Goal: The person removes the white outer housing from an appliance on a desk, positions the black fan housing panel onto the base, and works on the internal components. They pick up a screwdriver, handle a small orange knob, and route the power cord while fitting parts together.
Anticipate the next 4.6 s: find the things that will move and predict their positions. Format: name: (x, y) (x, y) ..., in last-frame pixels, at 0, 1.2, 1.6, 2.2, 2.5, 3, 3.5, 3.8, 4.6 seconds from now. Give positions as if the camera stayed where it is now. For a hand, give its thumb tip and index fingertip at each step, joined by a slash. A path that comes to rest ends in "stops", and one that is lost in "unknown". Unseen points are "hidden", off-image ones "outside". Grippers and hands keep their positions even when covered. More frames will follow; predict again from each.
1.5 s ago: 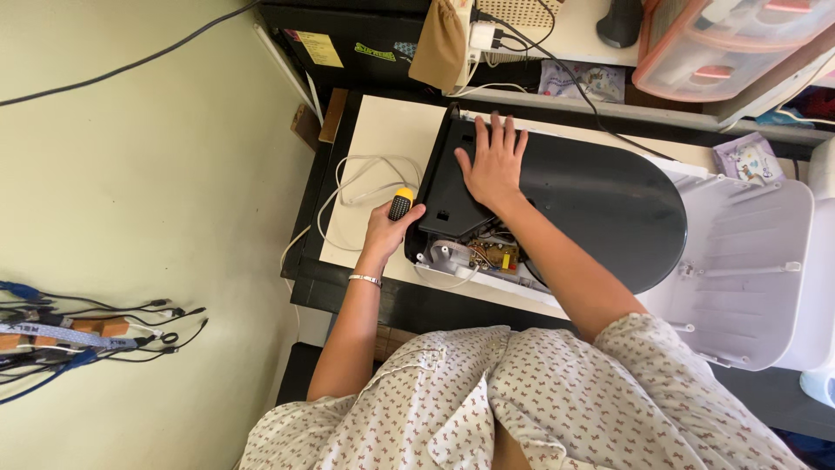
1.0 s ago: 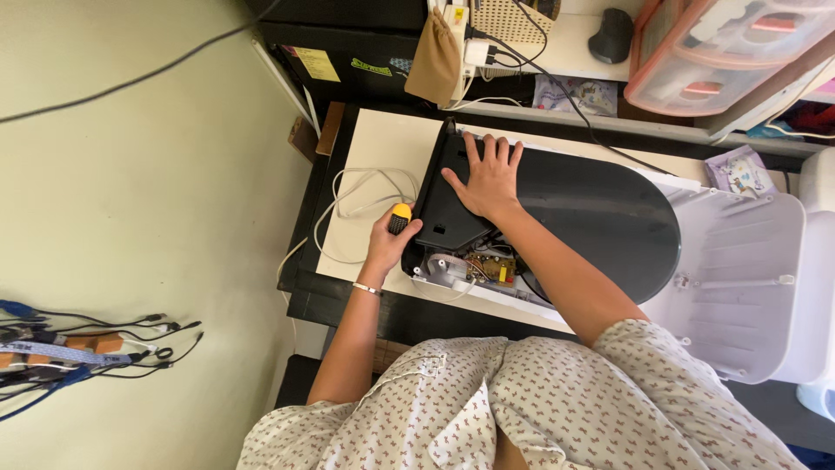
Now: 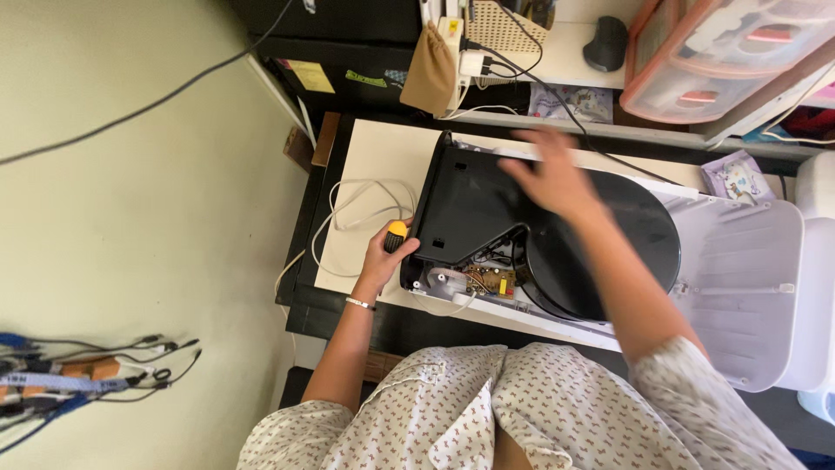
yellow and black screwdriver: (394, 235) (382, 238) (416, 186) (404, 182) (421, 192) (428, 203) (424, 202) (420, 200) (414, 197)
black fan housing: (548, 235) (521, 253) (546, 266) (553, 302) (556, 311) (557, 309) (556, 310) (553, 313) (550, 302)
white outer housing: (728, 287) (730, 294) (755, 261) (719, 226) (702, 181) (686, 174) (698, 187) (704, 189) (680, 134)
left hand: (414, 241)/(409, 223) (396, 237)/(391, 243) (438, 183)/(417, 175) (432, 181)/(425, 184) (444, 193)/(444, 202) (451, 206)/(451, 217) (447, 204)/(443, 216) (443, 201)/(438, 214) (438, 199)/(434, 210)
right hand: (509, 170)/(525, 136) (753, 337)/outside (571, 228)/(579, 200) (537, 205)/(528, 203) (528, 216)/(515, 220) (522, 225)/(509, 233) (558, 252)/(538, 236) (583, 251)/(560, 233) (589, 244)/(575, 214)

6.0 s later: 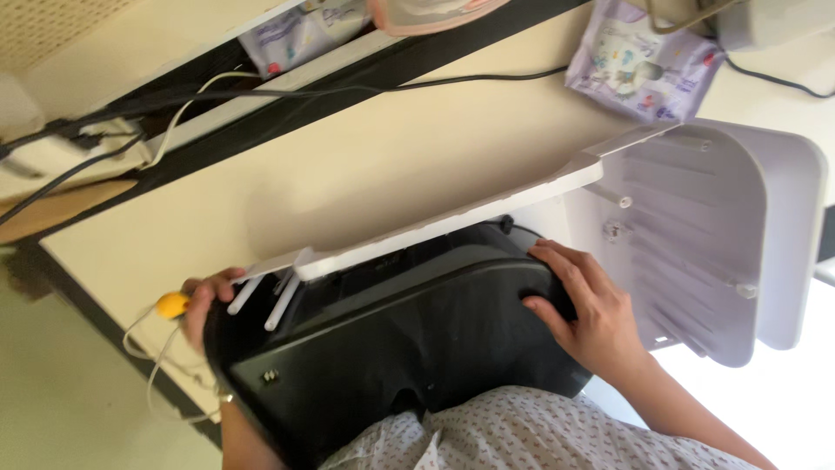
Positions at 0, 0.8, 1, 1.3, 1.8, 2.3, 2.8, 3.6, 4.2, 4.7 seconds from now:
yellow and black screwdriver: (174, 305) (228, 280) (235, 274) (237, 276) (231, 282) (228, 289) (233, 280) (271, 264) (274, 261) (283, 255)
black fan housing: (404, 346) (447, 331) (453, 323) (453, 322) (452, 347) (457, 337) (446, 335) (467, 317) stops
white outer housing: (665, 228) (657, 213) (652, 212) (644, 216) (646, 227) (645, 222) (648, 226) (597, 212) stops
left hand: (202, 288)/(210, 293) (255, 261)/(260, 265) (261, 255)/(268, 262) (261, 256)/(270, 263) (258, 263)/(266, 271) (258, 268)/(264, 274) (260, 264)/(267, 266) (295, 249)/(298, 253) (297, 244)/(302, 247) (304, 237)/(308, 243)
right hand: (524, 299)/(539, 251) (485, 273)/(475, 240) (490, 265)/(479, 235) (498, 264)/(488, 232) (502, 294)/(501, 256) (505, 276)/(498, 243) (484, 273)/(475, 212) (495, 231)/(491, 193) (475, 233)/(481, 199) (484, 218)/(489, 192)

